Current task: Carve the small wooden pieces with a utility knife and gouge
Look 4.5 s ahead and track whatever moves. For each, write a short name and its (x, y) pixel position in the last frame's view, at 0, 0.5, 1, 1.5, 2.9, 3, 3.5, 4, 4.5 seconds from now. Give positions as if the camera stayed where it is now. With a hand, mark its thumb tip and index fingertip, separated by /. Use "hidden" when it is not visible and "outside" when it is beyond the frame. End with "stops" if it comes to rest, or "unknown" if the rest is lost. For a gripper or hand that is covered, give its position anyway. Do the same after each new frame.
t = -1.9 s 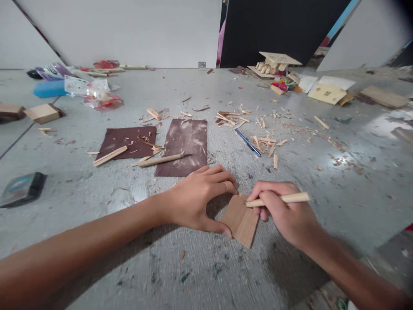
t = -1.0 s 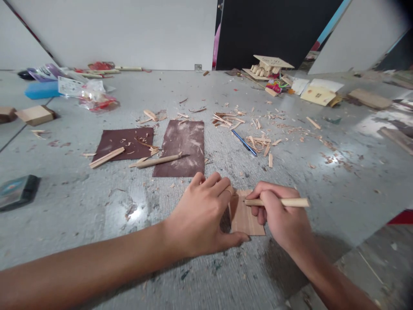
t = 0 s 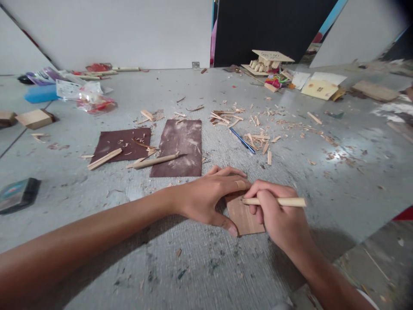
gouge with pale wooden handle: (274, 201) (273, 194) (266, 188) (264, 190) (263, 186) (263, 185) (265, 185) (268, 192) (269, 193)
left hand: (241, 236)/(262, 198) (239, 238)/(261, 194) (237, 235)/(259, 194) (238, 235)/(254, 195) (240, 235)/(257, 193) (239, 235)/(256, 194) (240, 236)/(254, 193) (245, 232)/(250, 198) (251, 236)/(252, 198)
right hand: (257, 193)/(250, 207) (255, 189)/(248, 201) (249, 186)/(244, 199) (245, 188)/(247, 205) (246, 185)/(249, 202) (246, 184)/(248, 201) (249, 183)/(249, 199) (250, 183)/(258, 201) (252, 186)/(251, 201)

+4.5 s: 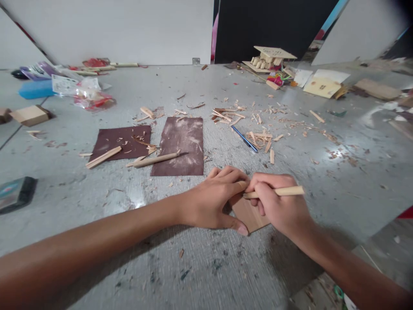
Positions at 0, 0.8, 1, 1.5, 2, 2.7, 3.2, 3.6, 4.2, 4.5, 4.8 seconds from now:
small flat wooden block: (248, 213) (248, 212) (247, 213) (248, 214) (250, 216) (249, 213) (262, 207) (269, 215) (264, 213) (247, 223) (246, 222)
gouge with pale wooden handle: (274, 193) (275, 195) (277, 198) (279, 205) (284, 210) (296, 206) (326, 221) (321, 222) (315, 217) (311, 221) (290, 213)
left hand: (255, 236)/(256, 198) (260, 239)/(251, 196) (262, 240)/(250, 195) (263, 241)/(246, 194) (264, 246)/(245, 194) (250, 230)/(248, 192) (258, 232)/(267, 178) (258, 238)/(276, 174) (262, 238)/(270, 183) (234, 230)/(258, 202) (235, 233)/(259, 196)
right hand: (256, 185)/(254, 201) (258, 188)/(255, 203) (259, 190)/(256, 205) (261, 194)/(258, 210) (266, 198)/(264, 215) (276, 188)/(265, 198) (297, 200)/(286, 196) (308, 227)/(302, 208) (300, 205)/(293, 198) (292, 194)/(268, 191) (267, 193)/(252, 209)

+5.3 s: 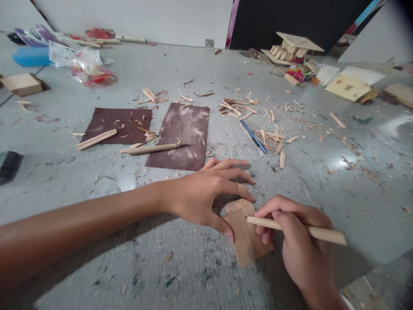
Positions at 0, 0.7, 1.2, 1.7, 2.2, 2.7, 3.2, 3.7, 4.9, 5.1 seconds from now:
gouge with pale wooden handle: (295, 228) (293, 227) (293, 228) (291, 227) (291, 221) (288, 221) (290, 221) (295, 222) (288, 219) (291, 225)
left hand: (233, 239)/(256, 206) (235, 243)/(255, 207) (241, 245)/(253, 203) (242, 245)/(252, 203) (239, 245)/(252, 208) (239, 246)/(252, 208) (240, 245)/(254, 206) (240, 245)/(255, 207) (230, 233)/(256, 205) (233, 233)/(256, 204)
right hand: (272, 209)/(259, 229) (270, 205)/(257, 225) (267, 201)/(256, 227) (264, 205)/(250, 221) (265, 206)/(253, 221) (264, 206)/(252, 224) (265, 207)/(254, 225) (267, 206)/(256, 224) (264, 207)/(253, 223) (268, 210)/(256, 227)

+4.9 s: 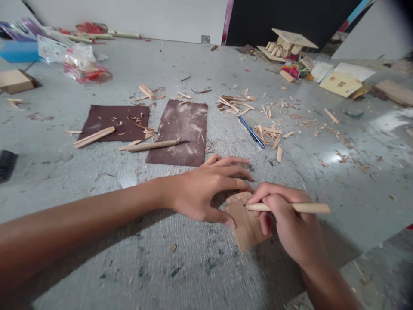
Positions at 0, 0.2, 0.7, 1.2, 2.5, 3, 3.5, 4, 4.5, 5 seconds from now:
small flat wooden block: (246, 221) (248, 223) (248, 222) (247, 223) (253, 222) (280, 242) (246, 222) (241, 220) stops
gouge with pale wooden handle: (287, 208) (290, 213) (293, 219) (296, 234) (328, 226) (358, 259) (347, 240) (283, 195) (280, 200) (277, 199)
left hand: (232, 224)/(256, 196) (235, 224)/(256, 196) (235, 225)/(255, 196) (244, 237)/(253, 199) (244, 243)/(254, 195) (266, 276)/(286, 197) (235, 237)/(260, 195) (226, 226)/(254, 195) stops
right hand: (264, 198)/(254, 213) (267, 200)/(256, 217) (270, 205)/(259, 221) (270, 210)/(257, 224) (309, 193)/(288, 190) (343, 230)/(315, 217) (340, 204)/(290, 193) (254, 189)/(250, 209) (254, 196)/(252, 214) (251, 193)/(252, 213)

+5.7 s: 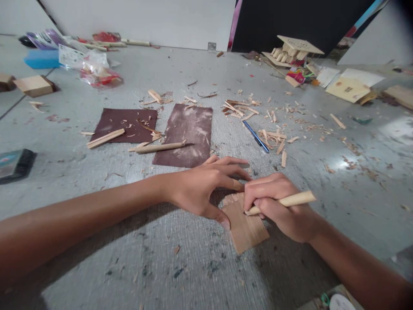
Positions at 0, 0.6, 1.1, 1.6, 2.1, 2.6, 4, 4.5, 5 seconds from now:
gouge with pale wooden handle: (279, 204) (280, 205) (279, 203) (278, 199) (277, 197) (276, 193) (275, 189) (278, 192) (281, 200)
right hand: (255, 201)/(256, 222) (254, 201)/(255, 221) (254, 200)/(256, 220) (255, 196)/(254, 217) (254, 194)/(255, 214) (252, 192)/(253, 212) (257, 188)/(254, 206) (258, 187)/(253, 202) (255, 186)/(257, 209)

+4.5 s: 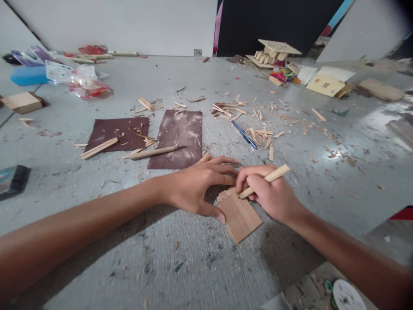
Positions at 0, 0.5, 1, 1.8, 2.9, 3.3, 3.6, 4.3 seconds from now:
gouge with pale wooden handle: (264, 183) (266, 189) (269, 191) (272, 194) (272, 189) (269, 187) (268, 186) (272, 188)
right hand: (247, 180)/(243, 195) (243, 179)/(247, 199) (238, 185)/(255, 205) (253, 186)/(249, 201) (254, 185)/(249, 198) (249, 184)/(248, 198) (250, 184)/(248, 199) (253, 186)/(250, 202)

